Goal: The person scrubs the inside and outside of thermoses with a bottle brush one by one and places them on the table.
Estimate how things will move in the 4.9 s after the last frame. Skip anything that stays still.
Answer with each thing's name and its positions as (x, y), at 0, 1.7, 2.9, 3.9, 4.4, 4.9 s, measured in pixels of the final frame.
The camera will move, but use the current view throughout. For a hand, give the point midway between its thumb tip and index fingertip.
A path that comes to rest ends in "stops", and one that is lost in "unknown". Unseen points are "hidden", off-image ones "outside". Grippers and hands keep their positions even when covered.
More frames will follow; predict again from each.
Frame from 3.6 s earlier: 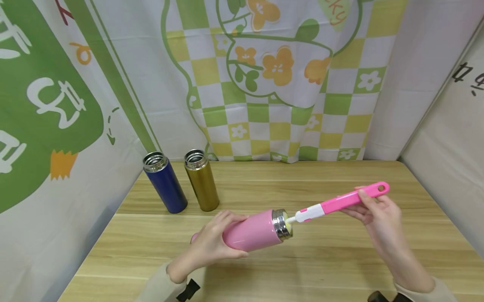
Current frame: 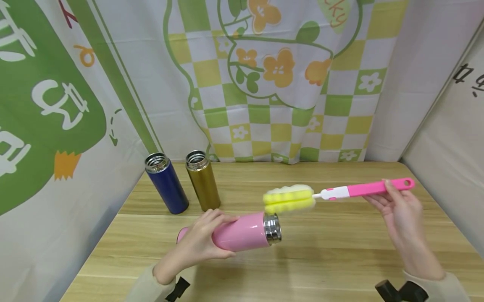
pink thermos: (233, 234) (229, 217) (229, 224) (234, 232) (232, 223) (228, 219)
bottle brush with pink handle and yellow sponge: (338, 193) (340, 207) (338, 199) (334, 190) (334, 195) (334, 201)
left hand: (231, 235) (228, 218) (226, 225) (234, 231) (231, 224) (228, 220)

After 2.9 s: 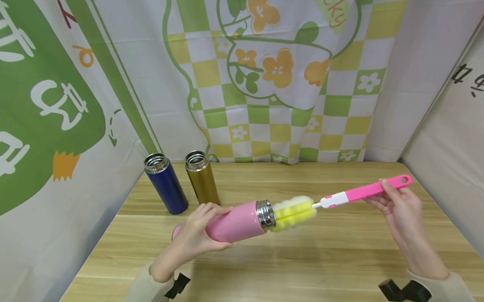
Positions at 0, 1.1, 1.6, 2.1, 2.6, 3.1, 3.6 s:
bottle brush with pink handle and yellow sponge: (337, 199) (334, 190) (333, 196) (333, 202) (333, 208) (334, 205) (334, 200)
left hand: (226, 226) (234, 232) (231, 224) (227, 221) (225, 220) (226, 223) (230, 229)

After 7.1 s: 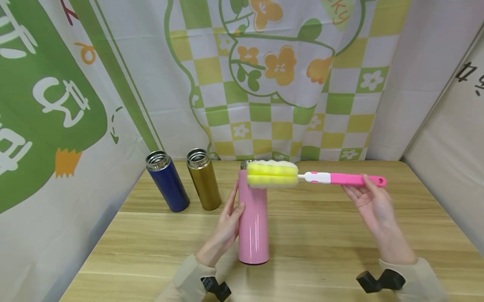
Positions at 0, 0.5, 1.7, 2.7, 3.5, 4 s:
pink thermos: (253, 212) (251, 205) (247, 190) (253, 202) stops
bottle brush with pink handle and yellow sponge: (316, 178) (313, 187) (310, 210) (317, 174) (321, 168) (312, 188)
left hand: (235, 190) (232, 184) (227, 172) (236, 180) stops
right hand: (354, 177) (349, 181) (342, 190) (350, 157) (356, 155) (343, 168)

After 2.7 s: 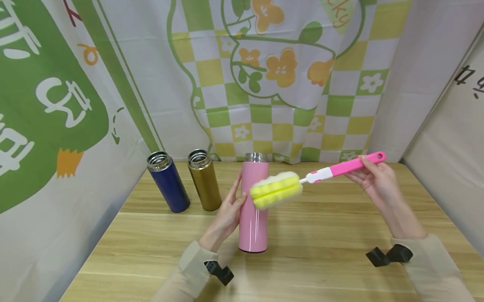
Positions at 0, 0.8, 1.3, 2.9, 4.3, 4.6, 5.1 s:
pink thermos: (254, 203) (254, 208) (255, 205) (253, 209) (256, 215) stops
bottle brush with pink handle and yellow sponge: (318, 175) (322, 169) (313, 189) (324, 206) (331, 185) (327, 173) (321, 171)
left hand: (237, 181) (240, 185) (240, 183) (242, 192) stops
right hand: (351, 158) (356, 156) (344, 169) (354, 185) (366, 175) (363, 169) (355, 166)

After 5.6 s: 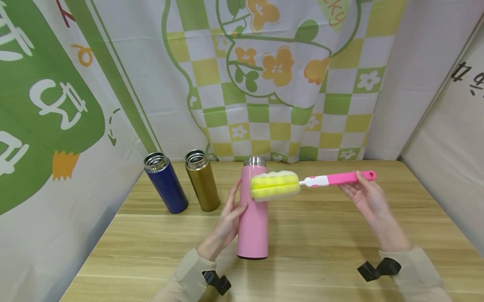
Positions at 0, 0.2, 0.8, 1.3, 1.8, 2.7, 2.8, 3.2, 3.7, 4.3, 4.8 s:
bottle brush with pink handle and yellow sponge: (313, 182) (312, 186) (309, 200) (308, 214) (307, 214) (310, 190) (311, 187) (314, 176) (314, 176) (309, 191) (307, 204)
right hand: (346, 173) (344, 176) (340, 183) (335, 189) (333, 189) (340, 174) (341, 172) (346, 167) (346, 168) (339, 177) (334, 183)

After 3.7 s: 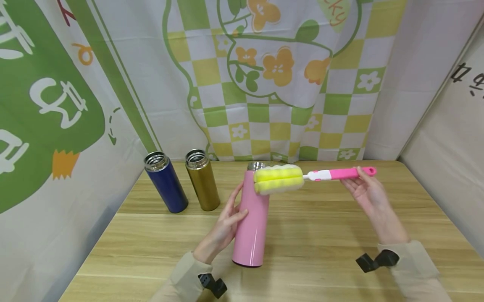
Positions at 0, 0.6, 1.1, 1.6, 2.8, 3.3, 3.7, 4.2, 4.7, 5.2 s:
pink thermos: (252, 215) (252, 209) (250, 205) (248, 205) (246, 205) (249, 211) (250, 212) (251, 216) (252, 214) (254, 209)
bottle brush with pink handle and yellow sponge: (315, 176) (309, 190) (307, 203) (306, 213) hidden hidden (323, 195) (319, 176) (317, 174) (314, 182)
left hand: (239, 195) (236, 190) (233, 188) (232, 187) (230, 191) (235, 195) (236, 196) (237, 196) (237, 195) (238, 191)
right hand: (347, 168) (339, 177) (335, 182) (332, 188) unknown

